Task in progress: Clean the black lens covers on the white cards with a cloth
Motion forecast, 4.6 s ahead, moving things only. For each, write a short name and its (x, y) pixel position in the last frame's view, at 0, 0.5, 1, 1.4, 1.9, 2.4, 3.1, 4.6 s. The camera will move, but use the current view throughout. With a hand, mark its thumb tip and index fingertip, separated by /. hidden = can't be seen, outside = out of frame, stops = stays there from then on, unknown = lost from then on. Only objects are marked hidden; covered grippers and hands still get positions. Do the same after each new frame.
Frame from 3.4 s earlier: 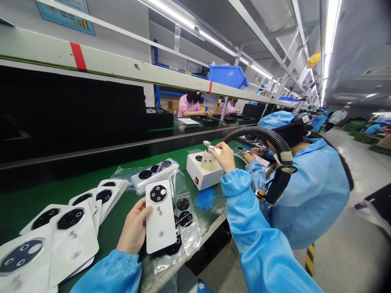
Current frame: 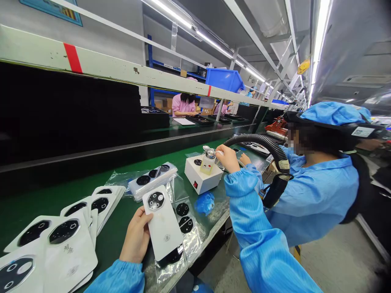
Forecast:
white card with black lens cover: (162, 222) (162, 222) (162, 222) (162, 223) (162, 221) (161, 221) (184, 285) outside
small white cloth: (217, 153) (215, 151) (215, 151) (214, 153) (211, 156) (210, 184) (208, 242) (199, 280)
left hand: (152, 208)/(153, 205) (151, 207)/(152, 205) (152, 208)/(153, 205) (153, 209)/(153, 205) (151, 207)/(153, 205) (154, 211)/(151, 207) (178, 254)/(164, 228) (177, 282)/(159, 249)

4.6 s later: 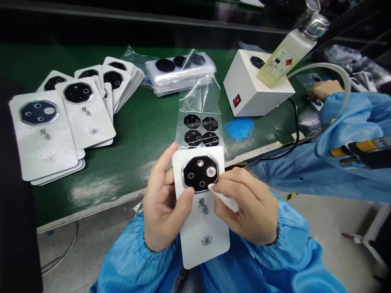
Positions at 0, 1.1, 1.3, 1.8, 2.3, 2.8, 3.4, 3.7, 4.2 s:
white card with black lens cover: (202, 207) (197, 193) stops
small white cloth: (225, 199) (215, 193) stops
left hand: (194, 187)/(175, 145) (201, 192)/(185, 150) (200, 192)/(183, 152) (200, 191)/(184, 151) (197, 192)/(183, 152) (197, 190)/(185, 150) (196, 193)/(184, 154) stops
right hand: (214, 190)/(210, 192) (208, 182)/(203, 185) (209, 181)/(202, 184) (207, 183)/(203, 186) (206, 181)/(200, 182) (206, 182)/(199, 185) stops

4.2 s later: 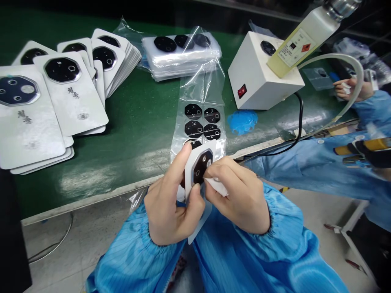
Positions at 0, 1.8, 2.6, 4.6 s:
white card with black lens cover: (199, 190) (200, 214) (199, 195) (198, 216)
small white cloth: (217, 186) (245, 207) (222, 198) (258, 219)
left hand: (197, 188)/(188, 145) (185, 191)/(164, 134) (196, 199)/(175, 150) (186, 186)/(165, 131)
right hand: (209, 177)/(203, 181) (227, 198)/(226, 199) (210, 187)/(204, 188) (233, 218)/(235, 219)

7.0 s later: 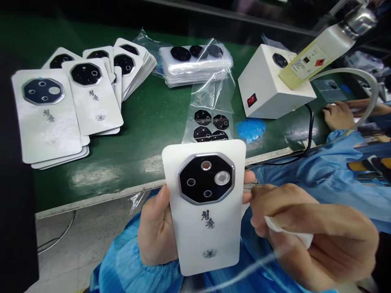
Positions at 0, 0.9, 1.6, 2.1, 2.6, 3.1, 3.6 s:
white card with black lens cover: (206, 211) hidden (207, 192) (207, 191) (208, 190) (213, 208) (214, 207)
small white cloth: hidden (234, 203) (233, 199) (229, 193) (233, 196) (275, 220) (272, 218)

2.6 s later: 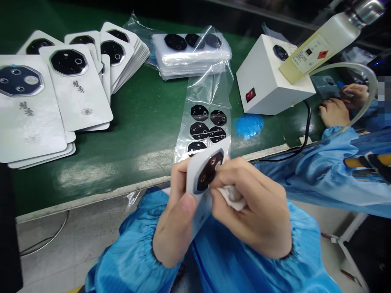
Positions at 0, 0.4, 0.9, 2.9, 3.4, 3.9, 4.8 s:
white card with black lens cover: (205, 191) (210, 213) (212, 212) hidden (201, 183) (203, 189) (206, 201)
small white cloth: (232, 196) (277, 225) (274, 222) hidden hidden hidden (234, 197)
left hand: (187, 186)/(204, 158) (169, 181)/(247, 171) (179, 182)/(214, 165) unknown
right hand: (217, 188)/(214, 195) (254, 222)/(258, 215) (250, 208)/(249, 214) outside outside outside (221, 185)/(214, 188)

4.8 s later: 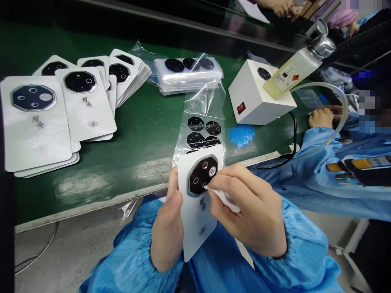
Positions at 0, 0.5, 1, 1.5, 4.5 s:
white card with black lens cover: (200, 202) (199, 201) (199, 201) (199, 202) (204, 194)
left hand: (179, 185)/(190, 164) (184, 185)/(196, 168) (185, 187)/(200, 168) (187, 184)/(202, 171) (192, 196)/(205, 166)

